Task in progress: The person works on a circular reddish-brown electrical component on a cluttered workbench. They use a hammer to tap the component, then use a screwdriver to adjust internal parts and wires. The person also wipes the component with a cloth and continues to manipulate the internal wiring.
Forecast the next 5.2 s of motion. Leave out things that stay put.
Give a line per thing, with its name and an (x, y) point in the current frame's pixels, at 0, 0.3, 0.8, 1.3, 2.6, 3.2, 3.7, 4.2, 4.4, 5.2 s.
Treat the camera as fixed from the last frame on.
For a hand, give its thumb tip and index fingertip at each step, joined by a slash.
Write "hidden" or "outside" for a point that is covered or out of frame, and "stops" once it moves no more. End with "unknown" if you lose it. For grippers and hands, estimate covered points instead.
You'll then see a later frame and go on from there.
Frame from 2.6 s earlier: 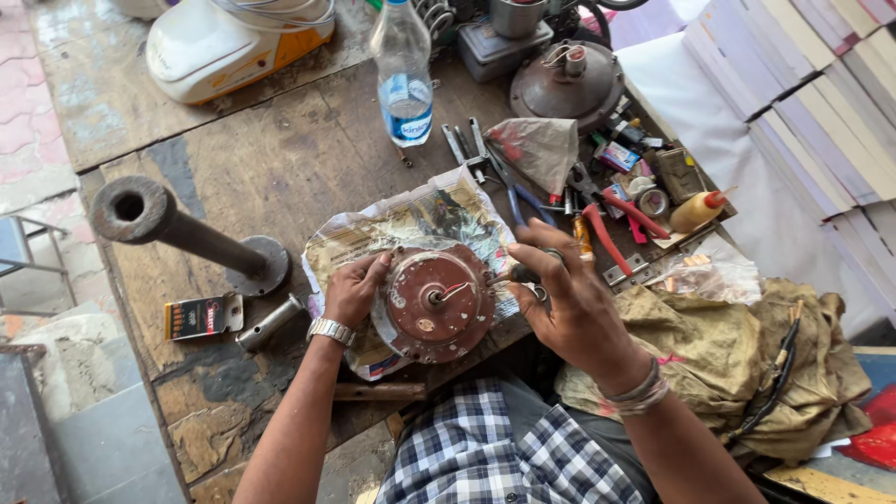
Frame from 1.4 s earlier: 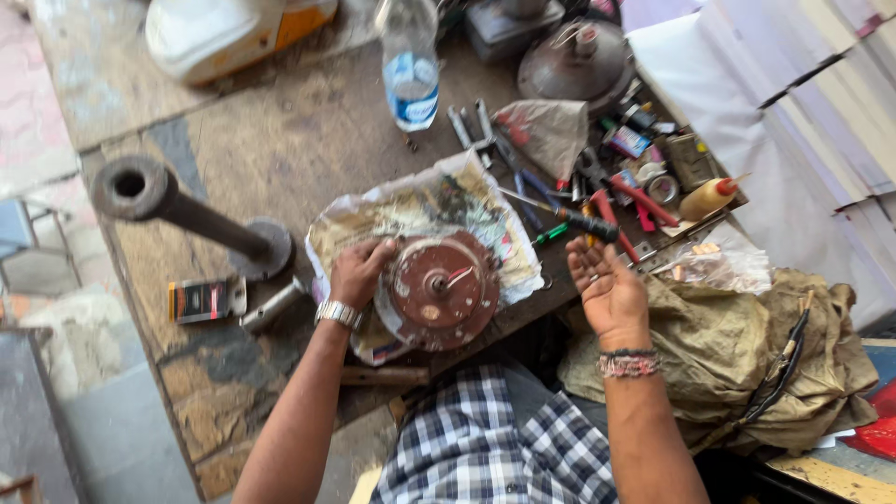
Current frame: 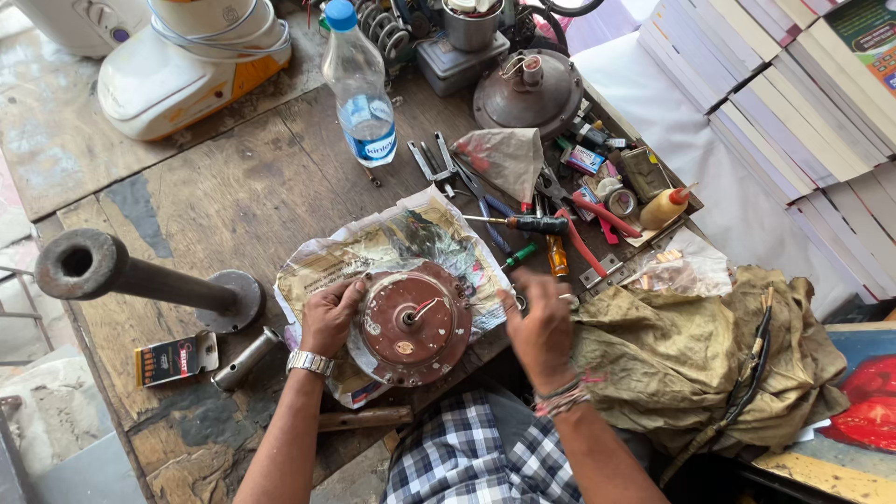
black-handled screwdriver: (529, 223) (529, 223) (529, 223) (529, 223) (529, 223) (529, 223) (529, 223) (529, 223) (529, 223) (586, 233)
left hand: (360, 284)/(364, 282) (359, 283)/(362, 280) (357, 281)/(360, 282) (373, 266)/(370, 268) (381, 279)/(376, 266) (382, 280)/(377, 266) (382, 280)/(379, 267) (381, 281)/(376, 266) (380, 282)/(374, 266) (374, 283)/(370, 269)
right hand: (498, 297)/(515, 286) (469, 331)/(468, 319) (508, 297)/(513, 280) (515, 271)/(514, 269) (473, 275)/(476, 276) (475, 266)/(482, 269) (469, 271)/(479, 268) (475, 279)/(478, 279) (470, 278)/(474, 280) (598, 240)/(616, 205)

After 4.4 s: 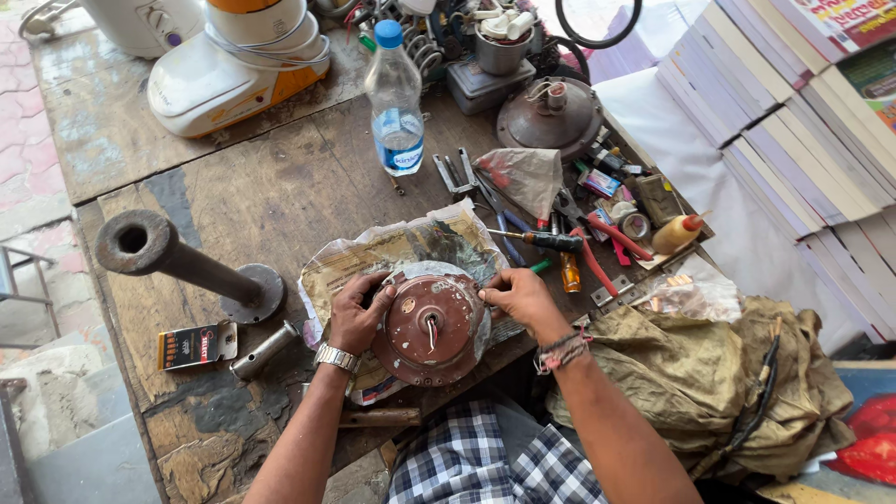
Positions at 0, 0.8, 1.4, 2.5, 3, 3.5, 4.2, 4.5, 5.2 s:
black-handled screwdriver: (542, 239) (600, 250) (515, 223) (536, 278) (531, 277) (527, 275) (514, 274) (507, 274) (503, 279)
right hand: (480, 293)/(484, 295) (610, 262)/(630, 230) (516, 237)/(516, 195) (518, 294)/(573, 247) (516, 292)/(558, 244) (513, 292)/(548, 243) (505, 292)/(520, 251) (480, 297)/(490, 254) (487, 291)/(496, 245)

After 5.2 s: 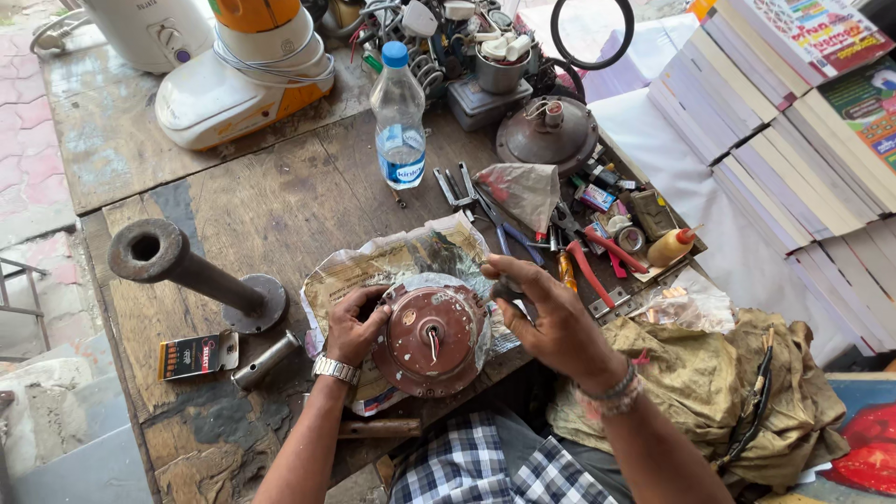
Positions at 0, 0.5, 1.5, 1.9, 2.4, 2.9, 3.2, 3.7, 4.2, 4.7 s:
reddish-brown round fan motor: (431, 337) (429, 337) (431, 338) (429, 337) (421, 340) (419, 341) (418, 340) (422, 338) (423, 340) (417, 318)
black-handled screwdriver: (504, 290) (505, 292) (513, 289) (591, 288) (583, 273) stops
left hand: (386, 308)/(385, 289) (385, 309)/(384, 290) (385, 308)/(384, 290) (384, 308)/(383, 290) (376, 310)/(376, 290) (376, 310)/(375, 290) (374, 308)/(374, 290) (377, 309)/(376, 290) (378, 363)/(358, 342) (372, 301)/(365, 289)
right hand: (487, 302)/(496, 256) (486, 309)/(495, 256) (491, 296)/(511, 257) (599, 287)/(621, 267) (524, 326)/(537, 304) (496, 367)/(490, 352) (537, 332)/(529, 313) (510, 316)/(505, 310) (519, 322)/(521, 314) (520, 322)/(523, 317)

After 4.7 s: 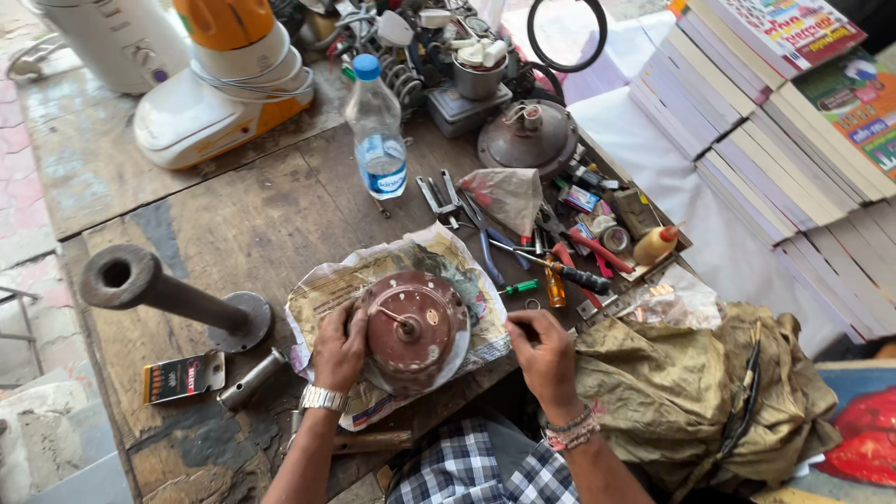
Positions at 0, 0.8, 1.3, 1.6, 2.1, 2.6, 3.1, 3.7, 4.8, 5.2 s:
left hand: (363, 312)/(355, 299) (361, 321)/(354, 301) (355, 318)/(351, 300) (353, 315)/(350, 299) (354, 316)/(351, 298) (356, 316)/(351, 297) (357, 315)/(352, 296) (365, 316)/(364, 304) (349, 323)/(345, 315) (361, 317)/(359, 309)
right hand: (510, 326)/(514, 320) (472, 305)/(480, 300) (467, 346)/(469, 335) (478, 335)/(476, 325) (474, 317)/(462, 300) (477, 278)/(466, 240) (430, 285)/(405, 259) (468, 305)/(449, 287) (498, 318)/(490, 309) (486, 333)/(479, 321)

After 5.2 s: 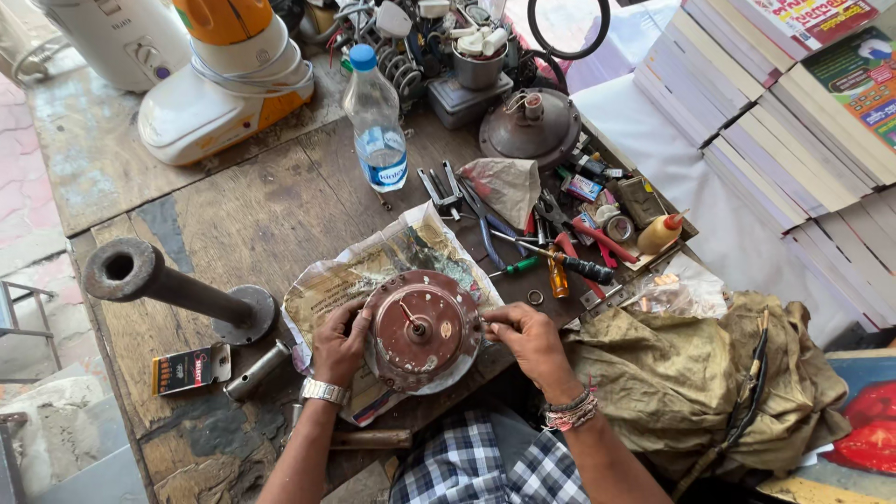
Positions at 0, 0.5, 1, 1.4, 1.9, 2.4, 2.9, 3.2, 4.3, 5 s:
black-handled screwdriver: (574, 265) (574, 265) (574, 265) (575, 263) (583, 269) (560, 255) (521, 313) (513, 314) (513, 300) (503, 308)
right hand: (490, 325)/(483, 313) (493, 320)/(492, 315) (484, 319)/(491, 317) (549, 286)/(565, 271) (599, 287)/(595, 264) (544, 261)/(583, 223) (511, 329)/(546, 288) (503, 329)/(522, 291) (497, 313)/(517, 266) (491, 327)/(495, 266)

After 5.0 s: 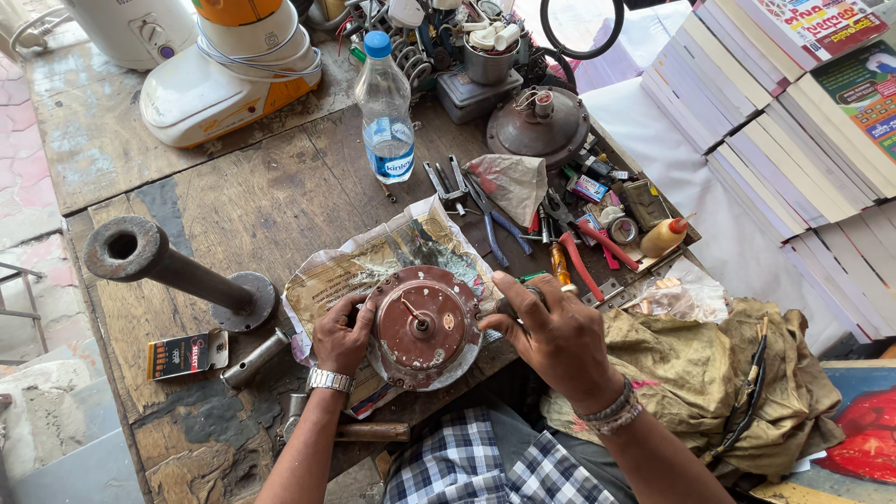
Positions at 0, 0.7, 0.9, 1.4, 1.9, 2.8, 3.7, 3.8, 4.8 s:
right hand: (491, 324)/(499, 264) (486, 327)/(496, 274) (489, 320)/(493, 272) (486, 331)/(484, 277) (488, 324)/(477, 291) (498, 317)/(505, 271) (501, 313)/(475, 286) (503, 297)/(503, 261) (511, 312)/(489, 287)

